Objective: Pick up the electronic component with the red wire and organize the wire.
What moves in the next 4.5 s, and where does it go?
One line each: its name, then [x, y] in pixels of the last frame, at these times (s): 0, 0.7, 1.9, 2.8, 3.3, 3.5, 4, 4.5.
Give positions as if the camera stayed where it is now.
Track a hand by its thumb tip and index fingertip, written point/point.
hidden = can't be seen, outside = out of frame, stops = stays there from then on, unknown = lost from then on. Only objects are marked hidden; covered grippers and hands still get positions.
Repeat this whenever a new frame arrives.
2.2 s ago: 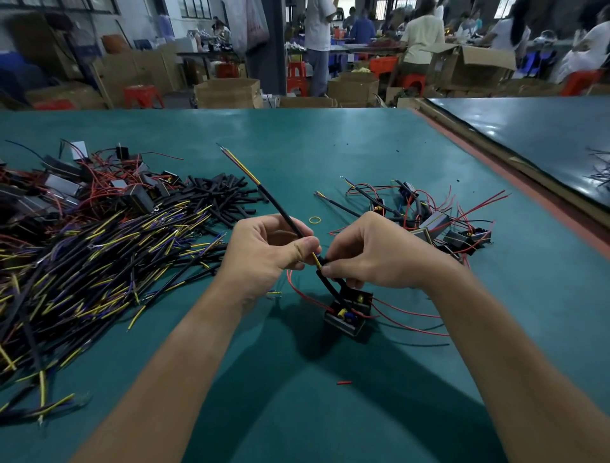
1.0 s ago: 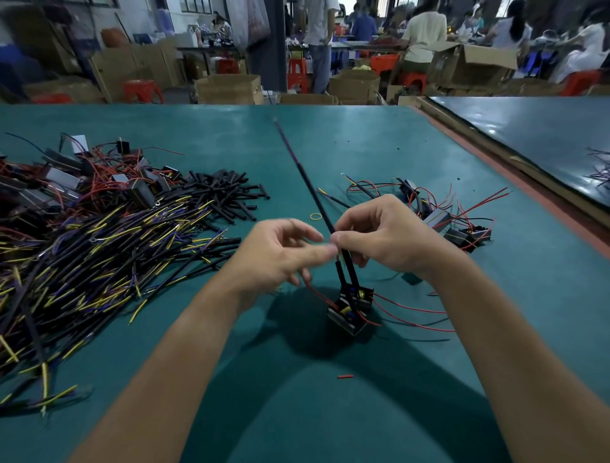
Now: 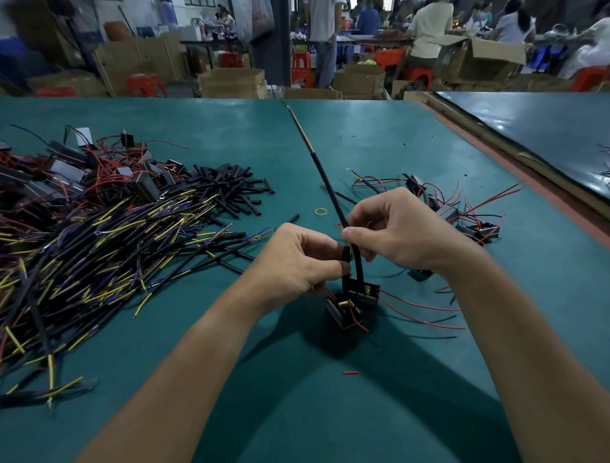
pair of black modules joined to a sleeved cable: [356, 267] [357, 268] [350, 262] [352, 263] [349, 264] [348, 263] [337, 263] [398, 214]
left hand: [347, 269]/[358, 262] [344, 260]/[343, 258] [338, 249]/[341, 250] [343, 245]/[346, 246] [344, 243]/[343, 239] [343, 241]/[346, 235] [333, 233]/[332, 231] [314, 214]/[313, 224]
right hand: [343, 228]/[350, 238] [340, 233]/[349, 243] [344, 220]/[339, 219] [350, 217]/[343, 219] [341, 215]/[340, 225] [340, 217]/[339, 226] [329, 260]/[336, 266] [371, 170]/[381, 195]

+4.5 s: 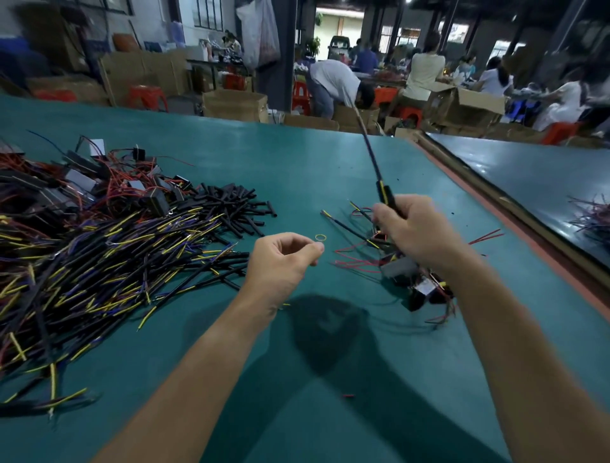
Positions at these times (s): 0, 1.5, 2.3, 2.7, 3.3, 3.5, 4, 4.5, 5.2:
pair of black modules joined to a sleeved cable: [400, 250] [421, 259] stops
black and silver module with red wires: hidden hidden [156, 166] [150, 129] [236, 150] hidden hidden hidden hidden
left hand: [321, 243]/[321, 252] [273, 236]/[264, 226] [152, 179]/[155, 155] [163, 138]/[147, 110] [244, 151]/[239, 121] [205, 202]/[183, 169] [122, 283]/[134, 215] [115, 180]/[117, 157] [287, 220]/[301, 201]
right hand: [374, 207]/[383, 229] [284, 263]/[285, 236] [300, 262]/[294, 254] [301, 268]/[293, 274] [296, 272]/[289, 280] [297, 275]/[289, 285] [289, 282]/[280, 295] [290, 286]/[283, 297] [269, 277]/[264, 250]

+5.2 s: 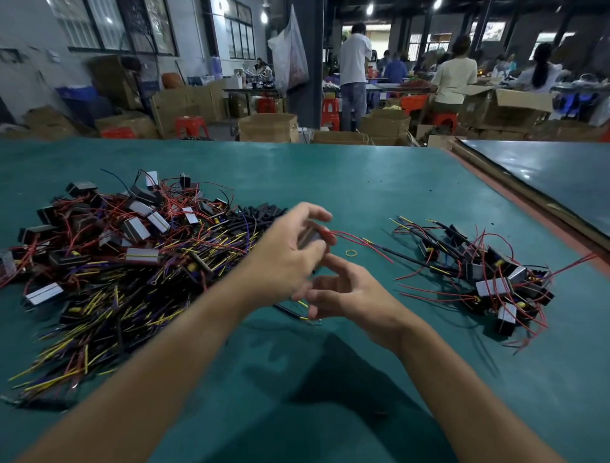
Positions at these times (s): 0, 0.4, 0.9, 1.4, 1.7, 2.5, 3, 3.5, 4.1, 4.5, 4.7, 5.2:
black and silver module with red wires: hidden hidden hidden [292, 324] [293, 331] [283, 345] [283, 349] [277, 355] [280, 344] [280, 346] stops
black and silver module with red wires: [310, 238] [364, 249] [399, 274] [389, 291] hidden hidden hidden hidden [385, 325] hidden hidden hidden
left hand: [318, 239]/[330, 222] [309, 243]/[319, 233] [299, 294]/[311, 286] [296, 297]/[314, 279] [328, 300]/[323, 279] [321, 307]/[318, 297] [328, 298]/[321, 301] [318, 307]/[319, 306] [332, 301]/[323, 308] [322, 300]/[325, 300] [316, 301]/[329, 297] [334, 299]/[329, 305]
right hand: [302, 294]/[297, 268] [361, 239]/[355, 235] [394, 252]/[388, 263] [387, 263]/[391, 251] [362, 279]/[343, 283] [359, 292]/[347, 288] [351, 294]/[345, 297] [341, 293]/[338, 287] [346, 288]/[348, 284] [341, 298]/[340, 294] [339, 300]/[343, 293] [343, 292]/[350, 291]

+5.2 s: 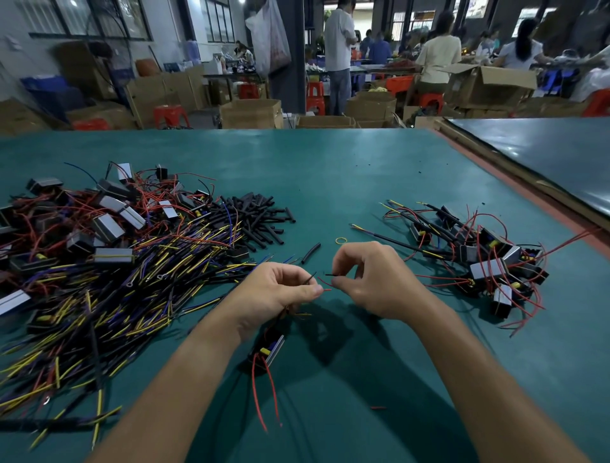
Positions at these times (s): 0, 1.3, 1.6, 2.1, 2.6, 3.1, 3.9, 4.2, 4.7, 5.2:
black and silver module with red wires: hidden [364, 315] [363, 317] [362, 316] [367, 316] [371, 324] [375, 327] [383, 326] [389, 321] [373, 335]
left hand: [323, 290]/[317, 297] [313, 275]/[313, 278] [321, 273]/[324, 279] [323, 282]/[330, 280] [328, 286]/[334, 294] [339, 299]/[339, 302] [333, 298]/[332, 305] [339, 296]/[339, 298] [342, 294]/[337, 291] [329, 296]/[330, 294]
right hand: [332, 281]/[339, 280] [326, 271]/[333, 282] [323, 281]/[331, 296] [326, 272]/[325, 298] [331, 280]/[332, 286] [348, 306]/[352, 311] [332, 290]/[342, 303] [347, 299]/[356, 304] [302, 229]/[306, 242] [260, 237]/[265, 237]

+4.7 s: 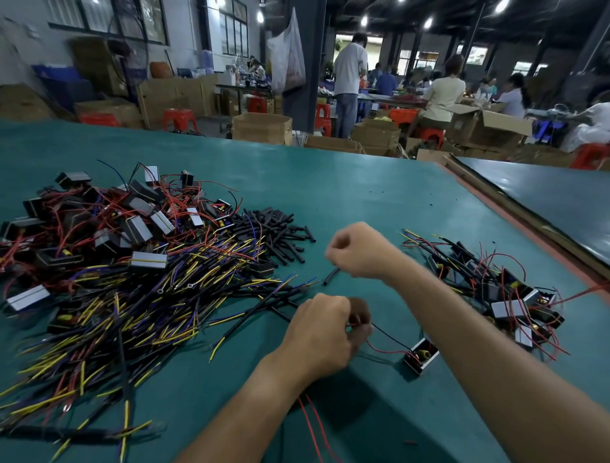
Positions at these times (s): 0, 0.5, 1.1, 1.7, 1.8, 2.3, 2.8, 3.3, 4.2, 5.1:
black and silver module with red wires: [421, 355] [405, 368] [420, 364] [419, 376] [419, 376] [413, 381] [412, 380] [402, 387] [399, 380] [398, 381]
left hand: [373, 323]/[367, 319] [361, 323]/[360, 321] [371, 315]/[375, 324] [373, 321]/[384, 330] [373, 319]/[380, 326] [372, 320]/[371, 325] [369, 316]/[372, 324] [374, 323]/[378, 331] [369, 316]/[373, 323] [365, 312]/[370, 316]
right hand: [333, 252]/[335, 265] [283, 254]/[288, 255] [370, 314]/[373, 317] [376, 313]/[383, 324] [372, 309]/[382, 322] [371, 312]/[380, 325] [371, 311]/[375, 317] [377, 324]/[387, 332] [373, 313]/[381, 321] [399, 260]/[394, 292]

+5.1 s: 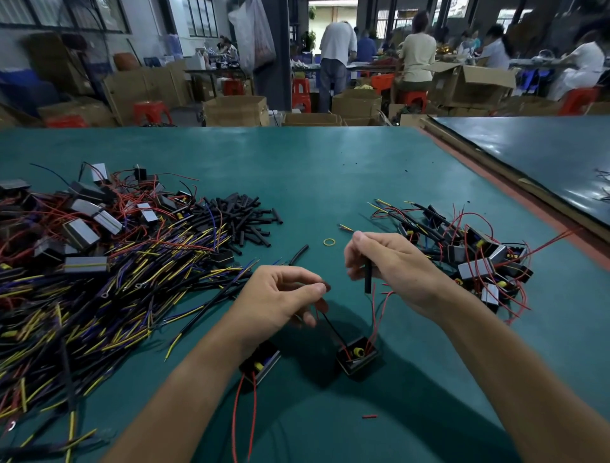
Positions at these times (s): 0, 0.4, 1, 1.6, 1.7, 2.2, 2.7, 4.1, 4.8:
black and silver module with red wires: [260, 362] [260, 363] [261, 362] [263, 360] [265, 361] [266, 362] [270, 362] [277, 352] [276, 355]
black and silver module with red wires: [357, 355] [357, 356] [358, 356] [360, 355] [360, 355] [357, 352] [357, 353] [352, 345] [350, 342]
short black heat-shrink tube: [368, 274] [343, 275] [342, 268] [333, 277] [334, 272] [333, 270] [336, 270] [331, 278] [328, 277]
left hand: [322, 289]/[327, 293] [320, 295]/[329, 296] [322, 298]/[326, 296] [328, 314]/[328, 293] [329, 307]/[326, 291] [330, 299]/[323, 291] [328, 295]/[325, 291] [322, 317]/[324, 295] [337, 321]/[328, 325]
right hand: [352, 232]/[348, 265] [340, 254]/[347, 269] [338, 266]/[334, 270] [327, 278]/[323, 283] [330, 272]/[325, 274] [329, 272]/[325, 264] [331, 271]/[331, 265] [330, 271]/[331, 275] [327, 270]/[330, 276]

